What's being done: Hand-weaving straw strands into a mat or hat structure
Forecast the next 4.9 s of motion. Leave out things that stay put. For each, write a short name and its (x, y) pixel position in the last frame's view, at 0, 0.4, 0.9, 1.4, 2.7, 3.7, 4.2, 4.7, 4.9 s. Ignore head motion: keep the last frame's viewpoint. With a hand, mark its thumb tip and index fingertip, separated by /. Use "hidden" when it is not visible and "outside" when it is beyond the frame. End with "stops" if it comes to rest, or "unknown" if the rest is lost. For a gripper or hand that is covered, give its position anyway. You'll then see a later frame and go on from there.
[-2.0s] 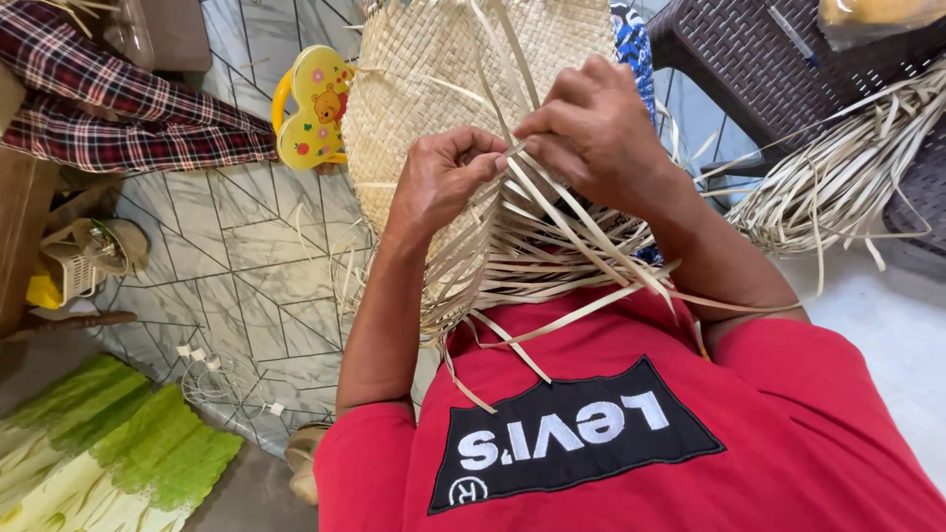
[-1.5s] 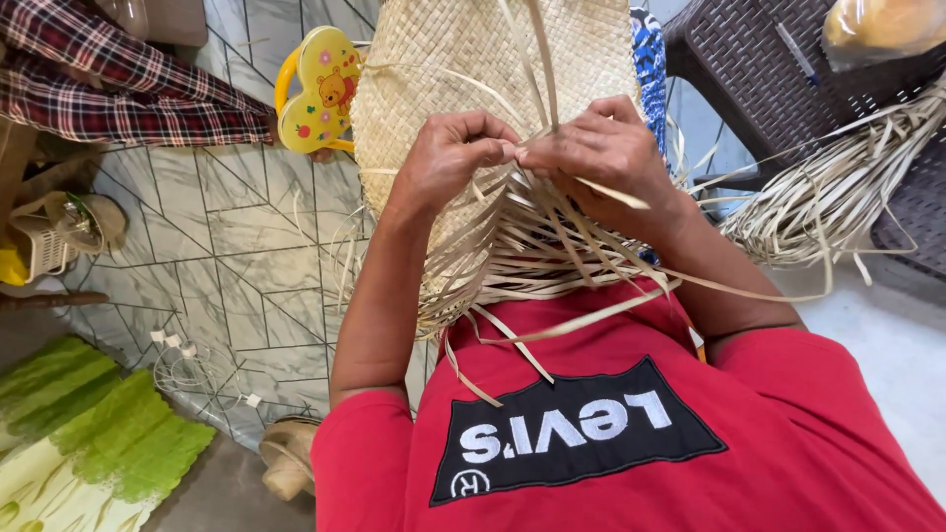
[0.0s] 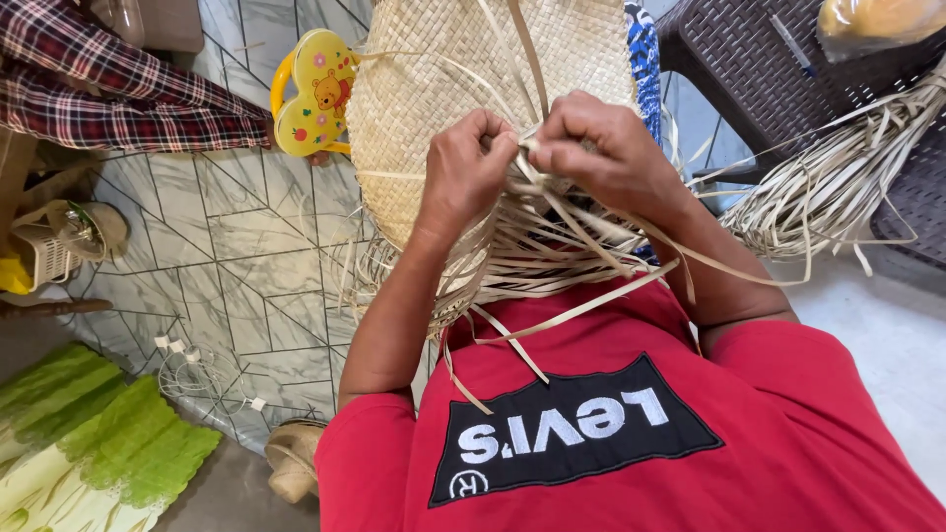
left hand: (507, 136)/(505, 150) (516, 139)/(503, 145) (521, 135)/(514, 131) (516, 124)/(514, 139) (551, 137)/(537, 141) (538, 122)/(517, 141) (521, 104)/(532, 114) (537, 110)/(523, 120) (533, 117)/(522, 122)
right hand: (534, 155)/(553, 164) (552, 168)/(546, 161) (525, 117)/(523, 120) (512, 174)/(524, 160) (548, 114)/(561, 130) (544, 123)/(541, 109) (549, 138)/(558, 135) (540, 115)/(558, 103) (539, 106)/(561, 117)

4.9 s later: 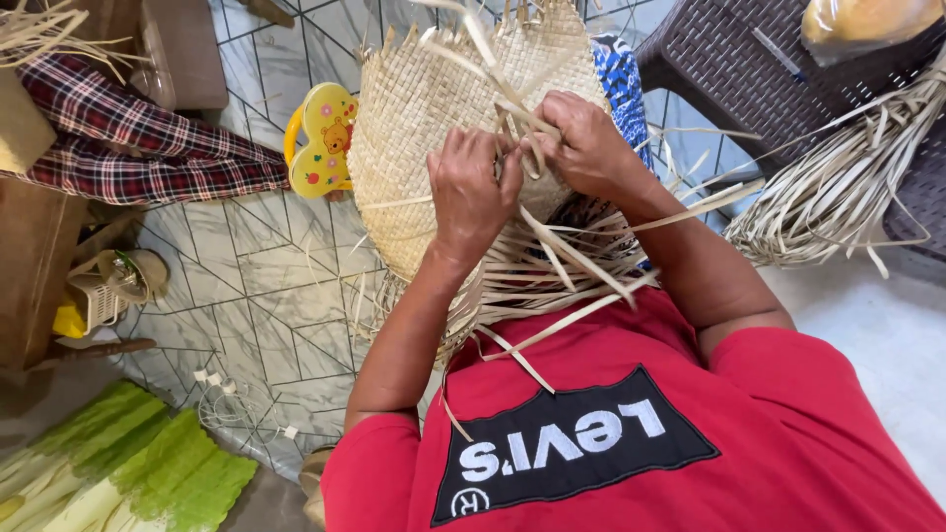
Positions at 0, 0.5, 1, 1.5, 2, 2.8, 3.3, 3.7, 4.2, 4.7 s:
left hand: (514, 149)/(506, 154) (528, 164)/(512, 129) outside (476, 195)/(479, 223) (517, 127)/(497, 112) (509, 172)/(502, 165) (504, 146)/(505, 151) (513, 162)/(505, 181) (514, 164)/(504, 169) (439, 174)/(428, 216)
right hand: (523, 136)/(546, 145) (517, 159)/(533, 151) (525, 185)/(532, 159) (512, 183)/(522, 157) (527, 165)/(533, 163) (526, 154)/(532, 165) (532, 155)/(529, 162) (527, 158)/(528, 160) (523, 158)/(528, 167) (530, 157)/(530, 163)

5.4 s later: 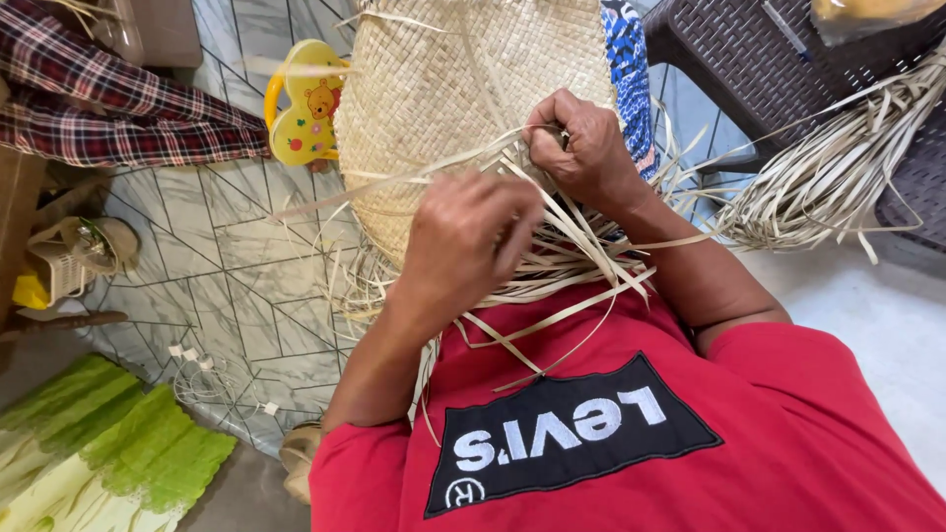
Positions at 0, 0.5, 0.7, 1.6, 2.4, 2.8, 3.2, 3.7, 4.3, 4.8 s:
left hand: (542, 211)/(536, 209) (506, 145)/(494, 155) (503, 150)/(498, 154) (513, 130)/(512, 141) (544, 124)/(541, 138) (538, 130)/(541, 133) (536, 134)/(529, 144) (536, 131)/(536, 136) (527, 133)/(524, 143) (539, 141)/(532, 152)
right hand: (543, 131)/(534, 136) (532, 133)/(538, 141) (529, 131)/(532, 139) (550, 140)/(564, 132) (545, 145)/(554, 139) (544, 108)/(551, 114) (531, 114)/(532, 109) (522, 98)/(535, 104) (547, 131)/(543, 120) (521, 108)/(524, 102)

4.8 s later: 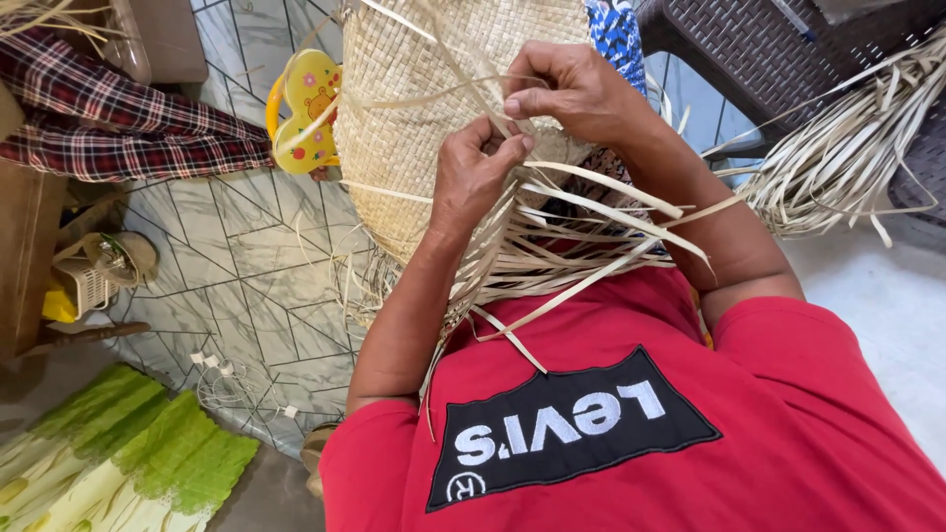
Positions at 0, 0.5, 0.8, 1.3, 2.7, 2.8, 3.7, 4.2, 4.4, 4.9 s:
left hand: (526, 138)/(520, 150) (490, 155)/(483, 154) (497, 162)/(490, 170) (497, 151)/(493, 165) (506, 146)/(505, 155) (497, 141)/(486, 160) (481, 135)/(485, 143) (485, 132)/(488, 141) (490, 124)/(491, 138) (487, 125)/(485, 141)
right hand: (505, 106)/(509, 100) (525, 135)/(529, 131) (525, 139)/(531, 136) (535, 157)/(532, 123) (541, 146)/(541, 126) (585, 98)/(584, 107) (707, 49)/(693, 44) (490, 142)/(506, 136) (504, 166)/(499, 143) (527, 126)/(531, 137)

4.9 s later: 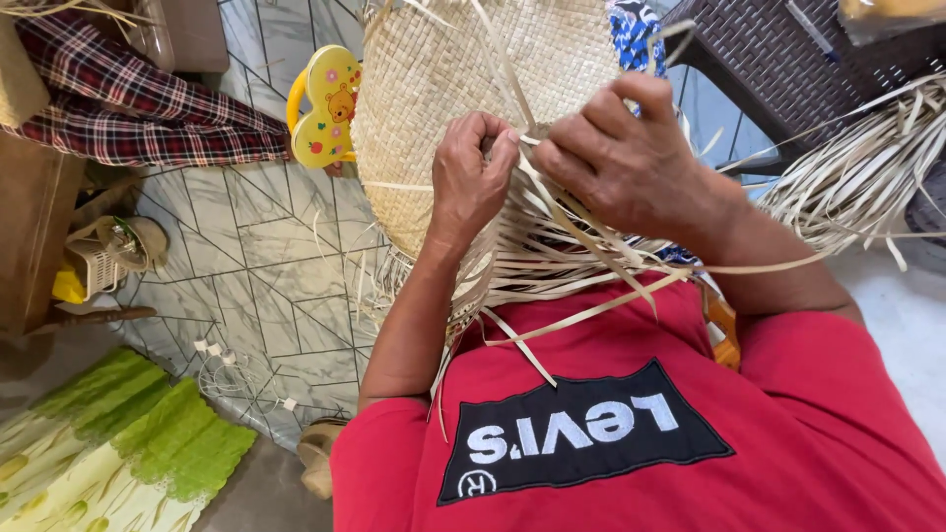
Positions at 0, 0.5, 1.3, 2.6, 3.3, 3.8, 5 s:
left hand: (506, 133)/(503, 149) (512, 152)/(507, 163) (526, 141)/(520, 145) (516, 141)/(513, 147) (521, 122)/(520, 130) (535, 129)/(527, 139) (510, 126)/(503, 127)

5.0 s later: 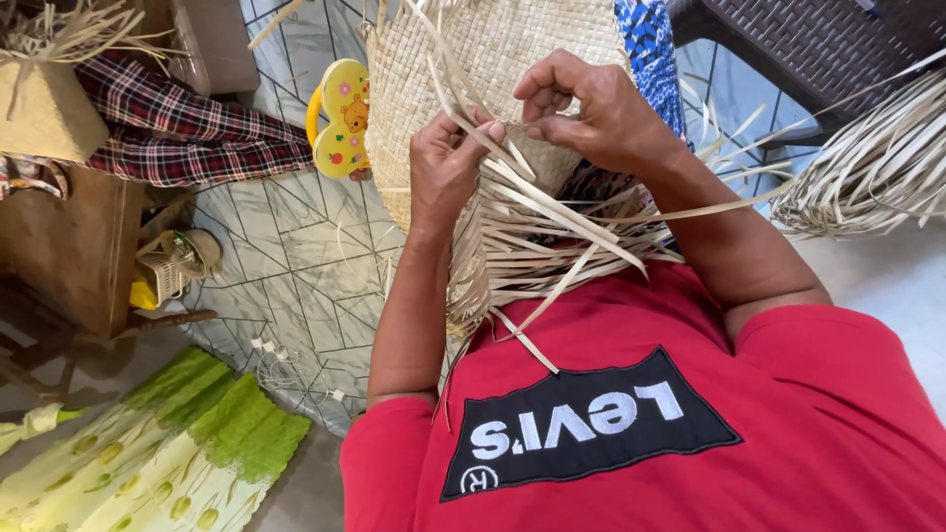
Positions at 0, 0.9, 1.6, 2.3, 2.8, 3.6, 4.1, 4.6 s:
partly woven straw piece with loose strands: (488, 145) (485, 141) (465, 159) (450, 161) (448, 156) (449, 157) (447, 157) (461, 153)
left hand: (501, 127)/(496, 129) (482, 128)/(480, 126) (542, 181)/(519, 129) (498, 141)/(486, 134) (478, 160)/(473, 154) (489, 161)/(478, 165) (483, 157)/(480, 167) (391, 154)/(419, 133)
right hand: (531, 128)/(523, 95) (716, 177)/(683, 187) (552, 155)/(544, 132) (515, 150)/(515, 151) (523, 143)/(513, 138) (511, 144)/(511, 141) (528, 132)/(523, 139) (534, 141)/(523, 146)

